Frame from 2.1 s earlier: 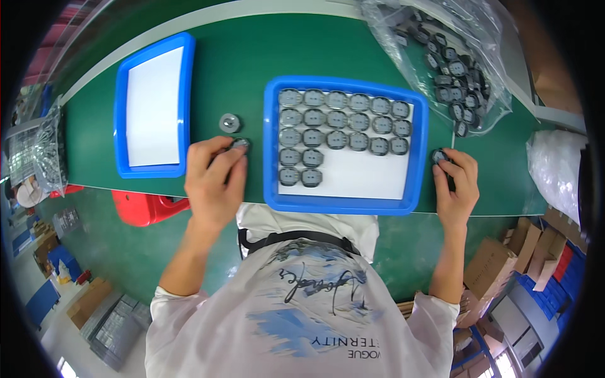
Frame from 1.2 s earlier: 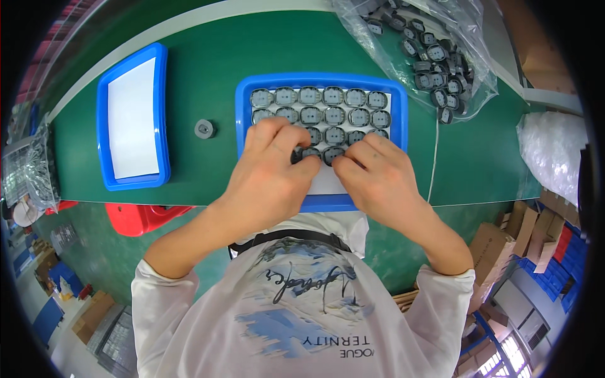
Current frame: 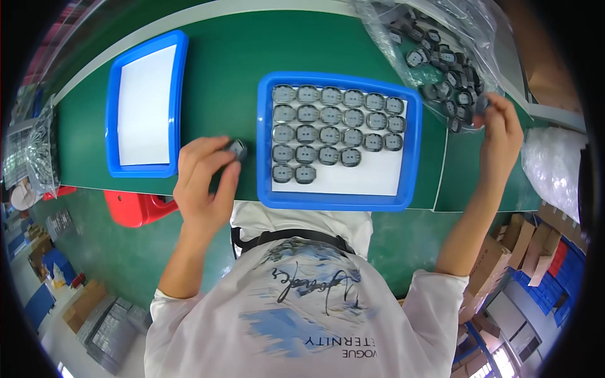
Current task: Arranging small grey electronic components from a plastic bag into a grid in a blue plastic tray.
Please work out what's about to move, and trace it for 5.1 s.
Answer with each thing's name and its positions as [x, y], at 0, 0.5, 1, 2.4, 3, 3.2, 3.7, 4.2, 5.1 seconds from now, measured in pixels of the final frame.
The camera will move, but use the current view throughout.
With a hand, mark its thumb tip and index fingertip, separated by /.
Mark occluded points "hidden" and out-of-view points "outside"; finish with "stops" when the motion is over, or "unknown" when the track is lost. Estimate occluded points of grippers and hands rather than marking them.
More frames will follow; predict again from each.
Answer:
small grey component: [236, 149] [236, 153] [230, 159] [326, 175] stops
small grey component: [481, 106] [429, 171] [428, 168] [348, 177] stops
small grey component: hidden hidden hidden [454, 122] [437, 162] [437, 168] [437, 166] [397, 167] [392, 160]
left hand: [234, 163]/[230, 155] [232, 177]/[235, 165] [226, 173]/[232, 162] [424, 92]/[426, 82] [403, 151]/[409, 143] [383, 184]/[387, 176] [372, 194]/[377, 188] [364, 183]/[366, 179] [339, 151]/[334, 141]
right hand: [484, 110]/[478, 97] [435, 179]/[441, 173] [429, 180]/[433, 172] [446, 122]/[459, 117] [433, 172]/[439, 164] [432, 176]/[438, 170] [432, 176]/[441, 170] [395, 185]/[400, 178] [440, 161]/[445, 143]

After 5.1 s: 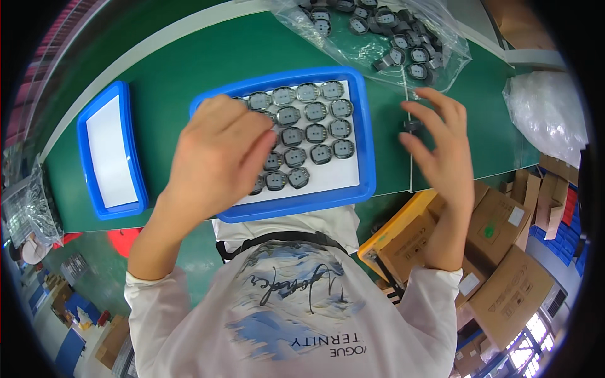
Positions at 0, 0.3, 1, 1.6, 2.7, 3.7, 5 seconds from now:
small grey component: [412, 126] [418, 107] [420, 128] [401, 147] [342, 169] hidden [342, 169]
left hand: [278, 155]/[266, 148] [295, 194]/[299, 172] [318, 119]/[316, 106] [360, 153]/[365, 142] [266, 181]/[261, 156] [206, 159]/[188, 138] [209, 162]/[188, 137]
right hand: [405, 135]/[405, 115] [427, 118]/[423, 106] [420, 119]/[430, 121] [394, 160]/[407, 150] [353, 179]/[351, 152] [327, 160]/[331, 119] [351, 157]/[351, 124]

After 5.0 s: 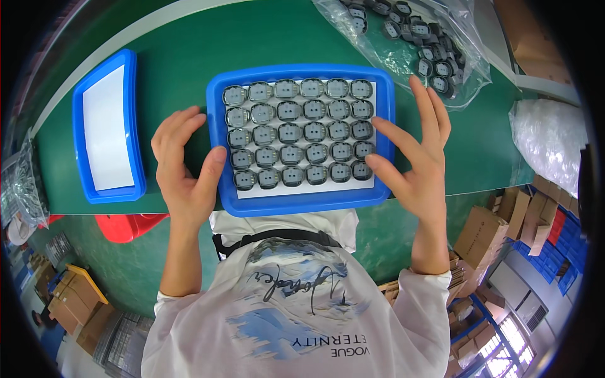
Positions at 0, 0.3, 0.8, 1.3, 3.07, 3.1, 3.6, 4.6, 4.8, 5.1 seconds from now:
blue plastic tray with white liner: [302, 138] [302, 138] [302, 138] [302, 138] [289, 138] [286, 137] outside outside stops
blue plastic tray with white liner: [108, 129] [108, 129] [108, 129] [108, 129] [108, 129] [108, 129] [108, 129] [102, 144] [92, 137] [85, 116]
clear plastic bag of components: [412, 42] [412, 42] [412, 42] [412, 42] [412, 42] [412, 42] [412, 42] outside outside outside
small grey component: [291, 154] [291, 154] [291, 154] [291, 154] [284, 157] [281, 157] outside hidden hidden hidden
small grey component: [316, 153] [316, 153] [316, 153] [316, 153] [307, 156] [305, 154] outside hidden hidden hidden
small grey component: [292, 176] [292, 176] [292, 176] [292, 176] [286, 179] [283, 179] [158, 12] hidden hidden hidden
small grey component: [317, 174] [317, 174] [317, 174] [317, 174] [309, 178] [306, 177] [181, 5] hidden hidden hidden
small grey component: [363, 149] [363, 149] [363, 149] [363, 149] [356, 153] [355, 151] outside hidden hidden hidden
small grey component: [361, 170] [361, 170] [361, 170] [361, 170] [354, 175] [354, 174] outside hidden hidden hidden
small grey component: [340, 172] [340, 172] [340, 172] [340, 172] [331, 176] [330, 177] outside hidden hidden hidden
left hand: [221, 148]/[202, 117] [228, 152]/[202, 115] [226, 151]/[203, 115] [257, 176]/[228, 116] [187, 174]/[186, 117] [176, 172]/[181, 116] unknown
right hand: [371, 159]/[376, 126] [358, 173]/[356, 151] [359, 177]/[364, 153] [351, 176]/[359, 139] [384, 153]/[389, 122] [385, 151]/[389, 118] outside [393, 9]/outside outside [362, 34]/outside

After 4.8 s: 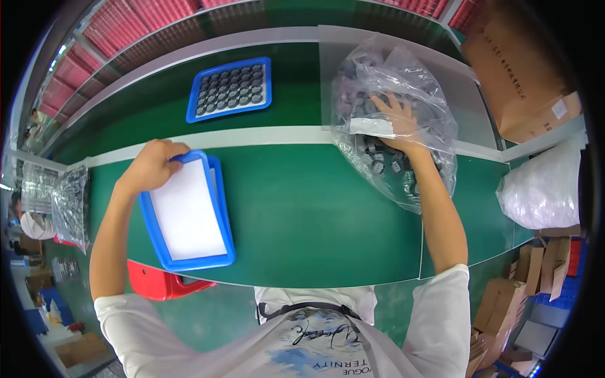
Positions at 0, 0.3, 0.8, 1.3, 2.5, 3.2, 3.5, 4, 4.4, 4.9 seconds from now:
blue plastic tray with white liner: [185, 211] [204, 201] [345, 245] [347, 249] stops
clear plastic bag of components: [395, 121] [400, 129] [397, 135] [392, 153] [395, 166] stops
small grey component: hidden hidden hidden hidden [327, 256] [327, 256] [327, 256] [335, 255] stops
handful of grey components: hidden [392, 164] [405, 149] [398, 189] hidden hidden hidden hidden hidden hidden
left hand: [178, 167]/[184, 156] [162, 162]/[170, 147] [296, 239]/[290, 226] [299, 237]/[289, 214] [310, 245]/[314, 240] [307, 231]/[314, 222] [311, 230]/[314, 222] [314, 267]/[318, 256] [316, 264]/[318, 250] [315, 270]/[315, 258]
right hand: [376, 131]/[379, 99] [380, 164]/[387, 133] [399, 150]/[405, 136] [390, 195]/[392, 173] [343, 239]/[342, 232] [341, 232]/[339, 228] [344, 232]/[339, 226] [339, 262]/[335, 249] [343, 258]/[343, 245] [340, 263]/[345, 252]

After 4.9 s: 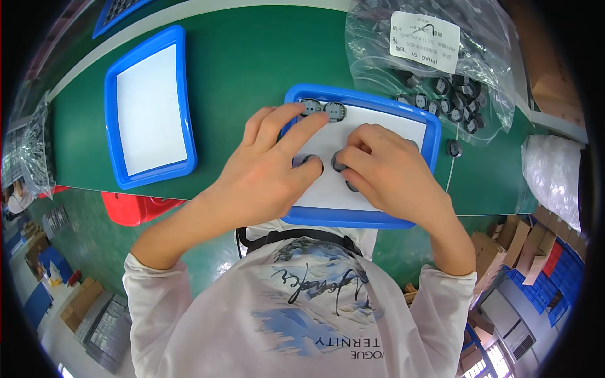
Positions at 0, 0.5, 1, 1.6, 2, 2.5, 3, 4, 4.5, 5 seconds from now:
small grey component: [313, 164] [311, 134] [311, 130] stops
small grey component: [339, 162] [332, 136] stops
small grey component: [353, 184] [353, 184] [353, 184] [323, 173] [312, 153] [309, 149] stops
small grey component: hidden hidden hidden [361, 168] [334, 170] [329, 151] stops
small grey component: hidden hidden hidden hidden hidden hidden hidden [304, 184] [304, 167] [305, 169]
small grey component: hidden hidden hidden hidden hidden hidden [395, 168] [349, 170] [325, 172] [327, 172]
left hand: [305, 183]/[306, 166] [304, 152]/[296, 140] [307, 152]/[301, 136] [307, 190]/[317, 168] [295, 170]/[306, 151] [298, 163]/[309, 152] [363, 177]/[378, 151] [289, 205]/[299, 189] [294, 187]/[301, 171] [295, 186]/[301, 172]
right hand: [342, 177]/[350, 162] [343, 154]/[340, 141] [363, 162]/[362, 141] [359, 160]/[370, 153] [349, 193]/[341, 179] [342, 172]/[334, 161] [392, 173]/[392, 149] [324, 201]/[325, 189] [345, 190]/[338, 183] [347, 193]/[340, 179]

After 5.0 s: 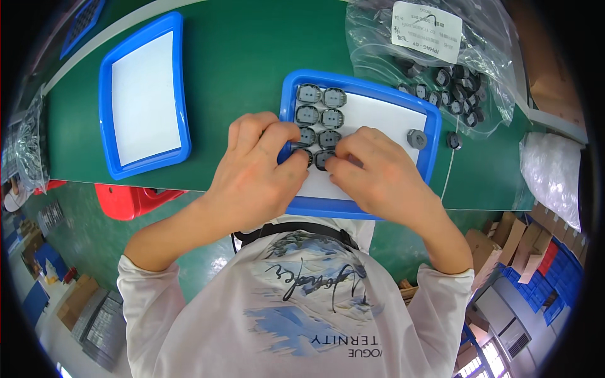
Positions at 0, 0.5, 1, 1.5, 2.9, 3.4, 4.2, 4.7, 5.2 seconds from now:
small grey component: hidden hidden [242, 157] [250, 176] hidden hidden [296, 175] stops
small grey component: hidden [400, 164] [379, 140] [351, 178] hidden [318, 178] stops
small grey component: [416, 139] [416, 139] [416, 139] [416, 139] [416, 139] [416, 139] [392, 122] [374, 112] [369, 106]
small grey component: hidden hidden hidden [415, 152] [415, 152] [415, 152] [402, 154] [396, 126] [385, 112]
left hand: [291, 175]/[298, 161] [369, 183]/[378, 167] [248, 158]/[244, 154] [239, 185]/[242, 176] [311, 190]/[314, 182] [312, 185]/[315, 166] [391, 121]/[398, 116] [357, 132]/[370, 119] [349, 118]/[352, 115]
right hand: [345, 182]/[338, 168] [403, 177]/[396, 154] [393, 164]/[389, 146] [364, 193]/[358, 186] [343, 157]/[338, 148] [427, 142]/[428, 124] [397, 165]/[402, 157] [396, 140]/[397, 128] [386, 126]/[387, 116]

